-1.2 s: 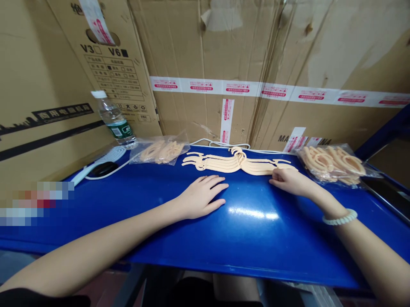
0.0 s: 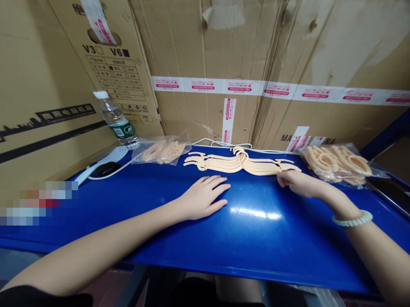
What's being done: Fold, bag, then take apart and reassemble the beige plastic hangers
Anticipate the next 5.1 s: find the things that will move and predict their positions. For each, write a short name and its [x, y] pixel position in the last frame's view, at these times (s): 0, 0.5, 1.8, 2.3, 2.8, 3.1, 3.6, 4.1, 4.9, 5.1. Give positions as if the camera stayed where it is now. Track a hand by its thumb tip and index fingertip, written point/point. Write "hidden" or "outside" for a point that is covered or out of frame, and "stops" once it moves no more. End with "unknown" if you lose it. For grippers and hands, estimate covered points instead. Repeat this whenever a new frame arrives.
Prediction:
beige plastic folding hanger: [243, 167] [243, 167] [243, 167] [242, 166] [242, 167] [244, 168] [245, 158] [245, 151] [237, 162] [237, 161]
right hand: [291, 185]/[283, 188] [291, 186]/[283, 188] [288, 183]/[282, 187] [282, 175]/[277, 177] [274, 178]/[269, 175] [273, 179]/[273, 180] [276, 168]/[282, 168] [273, 168]/[273, 163] [269, 173]/[267, 174] [273, 172]/[269, 171]

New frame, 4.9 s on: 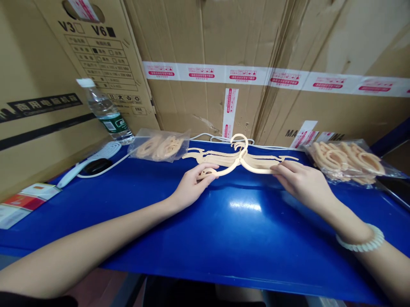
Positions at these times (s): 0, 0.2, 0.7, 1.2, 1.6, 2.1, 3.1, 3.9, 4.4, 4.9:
beige plastic folding hanger: [240, 160] [240, 159] [236, 156] [240, 167] [235, 200] [228, 202] [240, 197] stops
left hand: [216, 175]/[219, 169] [216, 174]/[218, 167] [215, 172]/[217, 166] [215, 172]/[213, 162] [221, 179]/[218, 160] [224, 182]/[219, 182] [226, 196]/[238, 189] [227, 207]/[241, 191] stops
right hand: [275, 173]/[272, 173] [279, 171]/[274, 170] [277, 169]/[273, 156] [279, 166]/[275, 162] [262, 182]/[270, 175] [254, 208]/[239, 194] [255, 203]/[245, 187] [267, 195]/[244, 182] [262, 190]/[260, 195] [265, 187]/[259, 189]

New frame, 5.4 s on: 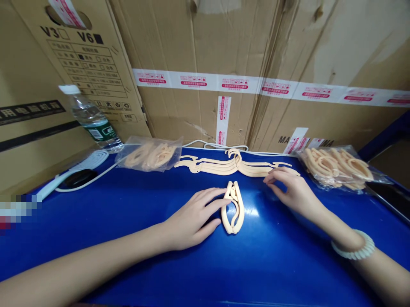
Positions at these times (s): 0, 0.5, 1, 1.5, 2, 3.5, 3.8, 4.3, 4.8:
beige plastic folding hanger: [238, 169] [238, 168] [239, 168] [245, 167] [260, 145] [234, 164] [233, 185] [229, 204] [232, 199]
left hand: [218, 219]/[232, 203] [216, 215]/[230, 200] [215, 214]/[229, 199] [212, 200]/[222, 189] [205, 178]/[200, 163] [208, 179]/[208, 168] [208, 178]/[202, 163] [218, 193]/[208, 175] [222, 204]/[224, 189]
right hand: [271, 182]/[266, 185] [272, 181]/[266, 176] [274, 180]/[270, 177] [280, 178]/[284, 181] [292, 173]/[287, 171] [272, 178]/[267, 167] [274, 175]/[268, 166] [247, 207]/[243, 205] [247, 212]/[235, 197]

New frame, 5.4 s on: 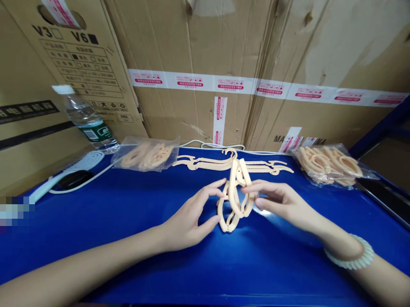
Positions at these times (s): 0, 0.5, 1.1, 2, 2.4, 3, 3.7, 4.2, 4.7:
beige plastic folding hanger: [227, 213] [225, 202] [220, 196] stops
beige plastic folding hanger: [241, 189] [247, 203] [241, 196] stops
left hand: [220, 218]/[228, 200] [221, 227]/[230, 220] [219, 217]/[230, 210] [218, 217]/[231, 209] [217, 214]/[228, 206] [210, 191]/[212, 186] stops
right hand: [253, 201]/[242, 193] [251, 221]/[242, 198] [246, 217]/[238, 190] [250, 208]/[241, 192] [252, 208]/[242, 191] [253, 208]/[242, 192] [253, 208]/[242, 195] [259, 197]/[244, 191] [266, 193]/[248, 194]

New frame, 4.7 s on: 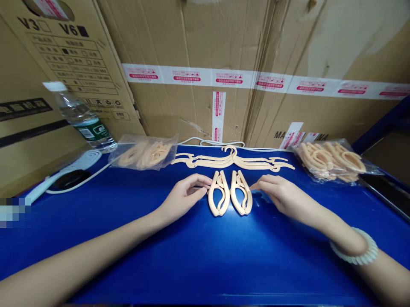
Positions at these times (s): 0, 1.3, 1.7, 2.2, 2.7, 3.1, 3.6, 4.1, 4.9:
beige plastic folding hanger: [234, 162] [234, 162] [236, 165] [246, 151] [251, 142] [234, 159] [231, 164] [229, 163] [234, 214]
left hand: [209, 188]/[212, 184] [209, 188]/[212, 185] [209, 189]/[212, 185] [196, 193]/[207, 180] [191, 194]/[194, 162] [205, 186]/[205, 161] [206, 182]/[210, 171] [205, 181]/[207, 172] [211, 188]/[209, 175]
right hand: [267, 190]/[249, 191] [270, 176]/[261, 166] [269, 173]/[262, 171] [283, 166]/[284, 166] [292, 168]/[287, 160] [276, 178]/[271, 172] [277, 174]/[268, 174] [276, 173]/[267, 163] [268, 181]/[270, 174]

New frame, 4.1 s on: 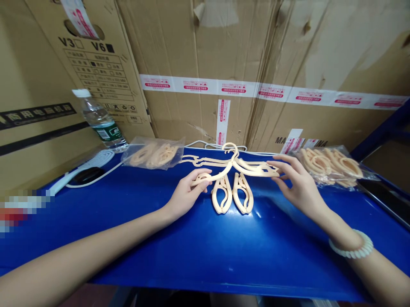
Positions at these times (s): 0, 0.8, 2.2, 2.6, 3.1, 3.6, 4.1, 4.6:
beige plastic folding hanger: [233, 164] [236, 207] [240, 172] [240, 184] [245, 186] [244, 186] [243, 189] [264, 184]
left hand: [209, 180]/[212, 172] [215, 186]/[214, 174] [212, 188]/[209, 172] [220, 212]/[226, 173] [219, 223]/[238, 197] [222, 222]/[239, 204] [224, 218]/[237, 199] [222, 221]/[233, 210]
right hand: [275, 175]/[266, 165] [267, 181]/[269, 175] [266, 186]/[259, 166] [261, 198]/[249, 180] [258, 204]/[246, 187] [257, 213]/[243, 195] [256, 214]/[243, 197] [266, 192]/[256, 180]

